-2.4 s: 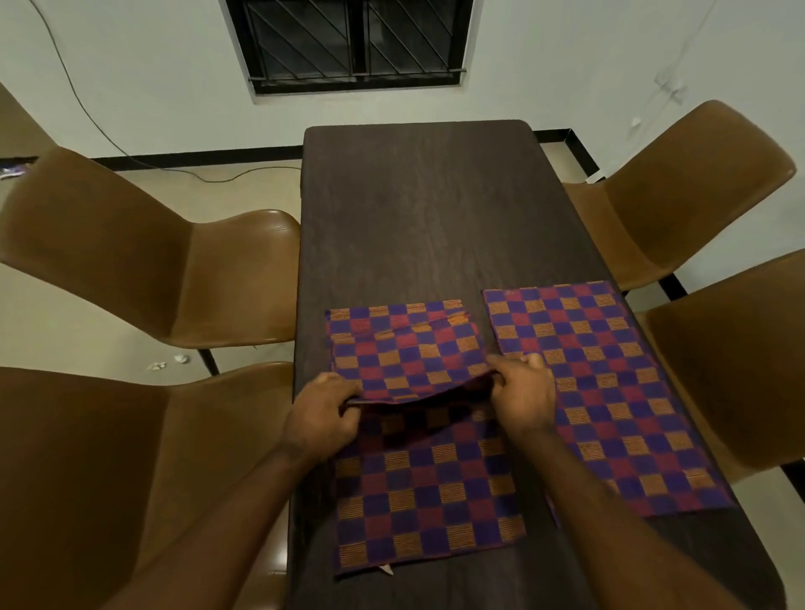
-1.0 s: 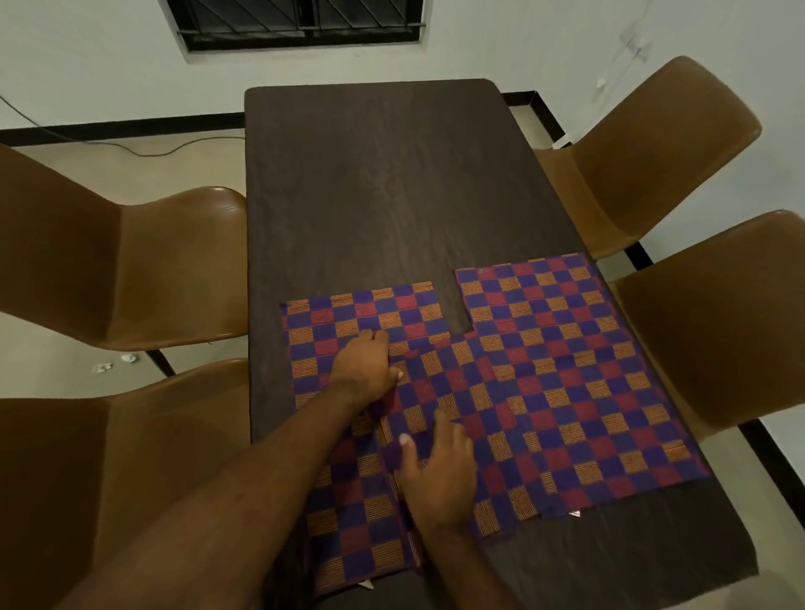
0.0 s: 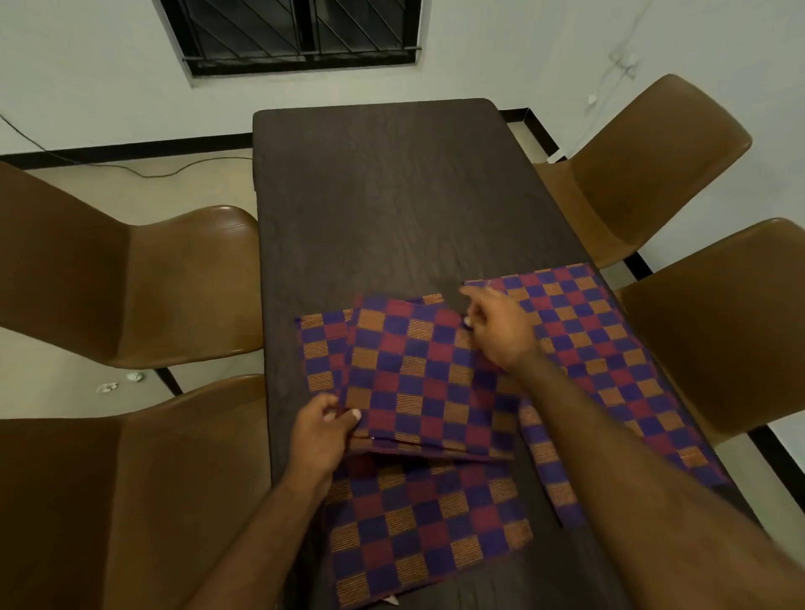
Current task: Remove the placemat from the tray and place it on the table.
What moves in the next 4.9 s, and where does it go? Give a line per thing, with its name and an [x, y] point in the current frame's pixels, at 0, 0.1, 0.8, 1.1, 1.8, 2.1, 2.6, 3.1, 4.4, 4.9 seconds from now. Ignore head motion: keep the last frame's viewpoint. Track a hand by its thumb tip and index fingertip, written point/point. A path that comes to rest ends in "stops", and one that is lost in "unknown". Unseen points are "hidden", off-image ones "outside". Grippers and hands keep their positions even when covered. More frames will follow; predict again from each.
purple checkered placemat: [425, 380] [415, 379] [412, 380] [403, 374] [400, 338] [344, 75] [338, 110] [348, 189] [349, 202] [347, 199]
left hand: [353, 414]/[354, 411] [350, 427]/[349, 429] [362, 434]/[361, 427] [360, 418]/[352, 426] [304, 212]/[305, 207] outside [270, 131]/[273, 122] [312, 254]/[315, 237] [315, 280]/[308, 260] [341, 241]/[316, 208]
right hand: [468, 317]/[456, 292] [443, 307]/[424, 284] [416, 449]/[413, 409] [455, 419]/[439, 399] [450, 191]/[452, 195] outside [427, 140]/[411, 111] [417, 243]/[407, 218] [422, 269]/[410, 240] [403, 250]/[408, 219]

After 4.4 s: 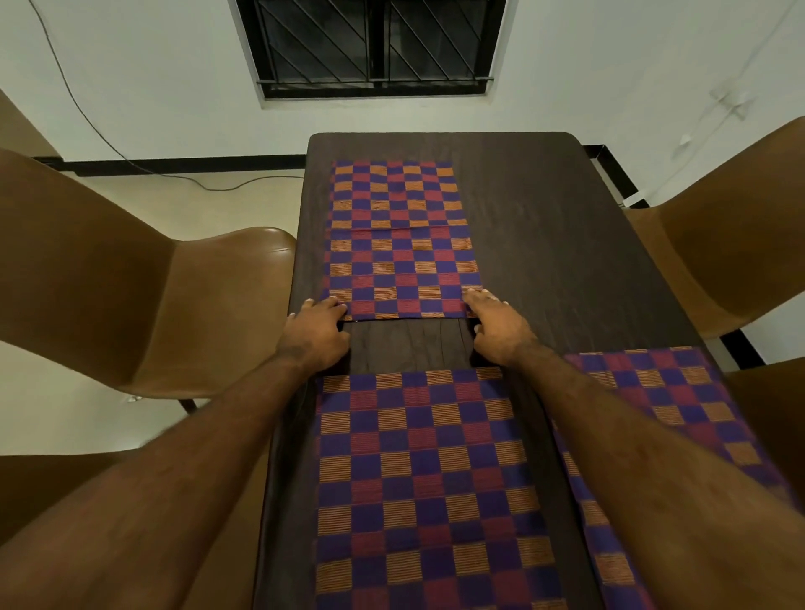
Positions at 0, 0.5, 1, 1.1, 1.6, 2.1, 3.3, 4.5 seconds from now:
left hand: [348, 332]/[344, 305] [383, 294]/[358, 250] [515, 361]/[485, 296] [565, 401]/[534, 327] outside unknown
right hand: [478, 331]/[466, 293] [458, 311]/[469, 272] [610, 423]/[641, 365] [677, 482]/[716, 421] outside unknown

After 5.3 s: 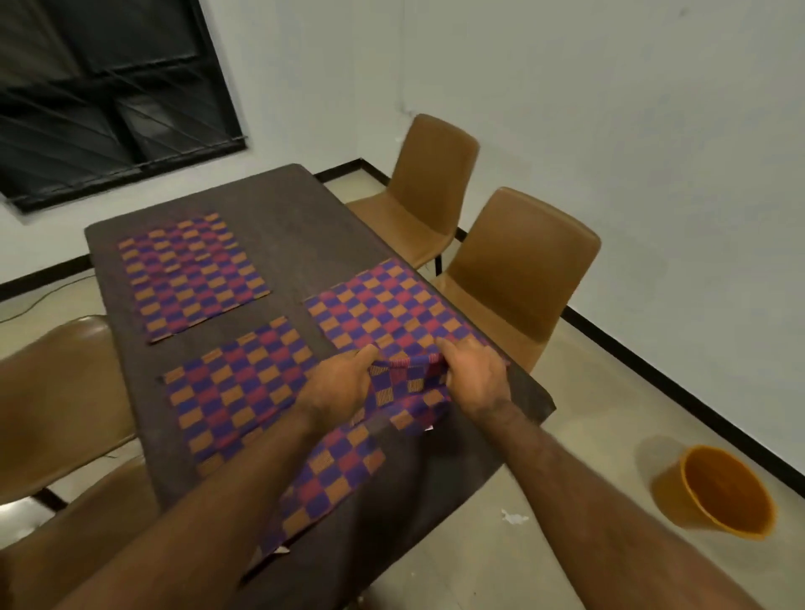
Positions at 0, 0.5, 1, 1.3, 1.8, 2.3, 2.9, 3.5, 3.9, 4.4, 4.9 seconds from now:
purple checkered placemat: [407, 381] [392, 352] [409, 329] [411, 322] [414, 314] [421, 311] [379, 286] [391, 270] [383, 301] [377, 298] [371, 296]
left hand: [368, 363]/[373, 367] [358, 356]/[372, 350] [372, 343]/[371, 330] [363, 340]/[366, 330] [434, 353]/[416, 333] [417, 333]/[416, 326] [323, 260]/[332, 253] [311, 262]/[320, 254] [319, 313]/[314, 300] [378, 358]/[369, 349] [377, 354]/[372, 352]
right hand: [450, 364]/[439, 342] [426, 332]/[418, 313] [437, 317]/[420, 291] [444, 330]/[436, 304] [450, 322]/[447, 297] [440, 321]/[439, 300] [421, 283]/[410, 268] [423, 227]/[414, 212] [413, 271]/[404, 256] [415, 343]/[403, 321] [413, 342]/[401, 321]

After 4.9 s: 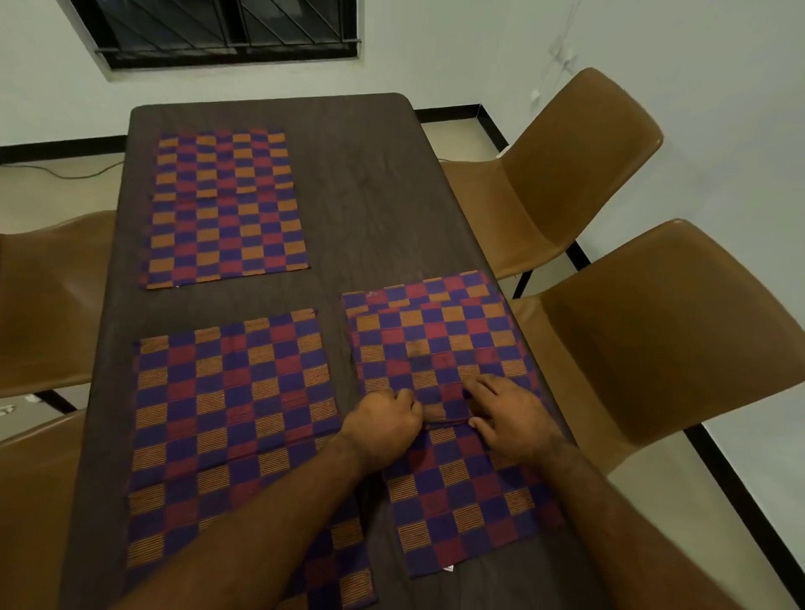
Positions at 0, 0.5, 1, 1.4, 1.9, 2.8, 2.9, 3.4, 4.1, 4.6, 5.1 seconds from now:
purple checkered placemat: [436, 358] [435, 352] [446, 367] [436, 327] [377, 13] [366, 179] [370, 179] [380, 182] stops
left hand: [416, 418]/[410, 409] [416, 404]/[417, 385] [376, 311]/[368, 310] [345, 208]/[342, 212] outside [334, 249]/[327, 230] [338, 251]/[330, 230] [345, 259]/[337, 233] [360, 274]/[341, 251] [306, 282]/[284, 259] [309, 289]/[281, 264]
right hand: [471, 421]/[465, 381] [494, 398]/[483, 375] [502, 300]/[498, 302] [475, 203]/[470, 204] outside [438, 237]/[433, 213] [441, 238]/[436, 214] [448, 249]/[445, 224] [456, 258]/[446, 236] [360, 294]/[371, 269] [349, 305]/[357, 279]

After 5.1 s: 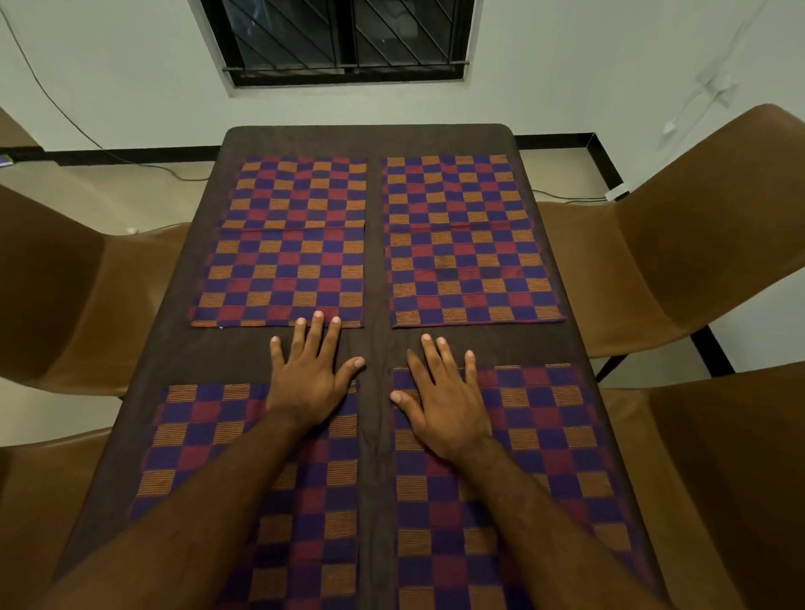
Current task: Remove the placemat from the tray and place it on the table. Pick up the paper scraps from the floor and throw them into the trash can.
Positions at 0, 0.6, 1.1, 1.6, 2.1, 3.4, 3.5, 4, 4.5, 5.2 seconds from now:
left hand: [356, 357]/[332, 318] [447, 559]/[421, 471] [443, 569]/[419, 477] outside/[401, 580] outside outside outside outside outside outside
right hand: [398, 388]/[415, 351] [486, 592]/[520, 540] outside/[542, 594] outside outside outside unknown

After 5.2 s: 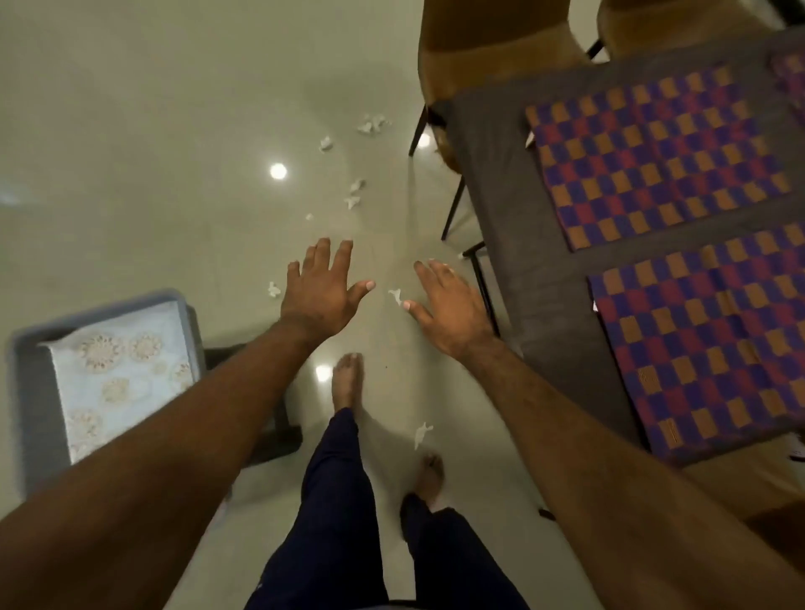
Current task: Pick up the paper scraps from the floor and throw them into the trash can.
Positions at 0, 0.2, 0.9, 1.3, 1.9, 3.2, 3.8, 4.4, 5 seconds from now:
white paper scrap: [423, 434] [423, 434] [414, 436] [407, 441] [396, 440] [360, 338] hidden hidden hidden
left hand: [369, 281]/[343, 244] [377, 353]/[360, 314] [376, 406]/[375, 378] [370, 415]/[370, 388] [373, 417]/[370, 390] [354, 344]/[357, 343] [340, 325]/[345, 325] [337, 326]/[341, 326] [323, 326]/[327, 326]
right hand: [409, 301]/[421, 263] [414, 370]/[422, 341] [417, 430]/[420, 425] [414, 439]/[413, 434] [400, 439]/[398, 438] [387, 344]/[392, 337] [416, 322]/[418, 315] [401, 306]/[396, 301] [390, 303]/[387, 299]

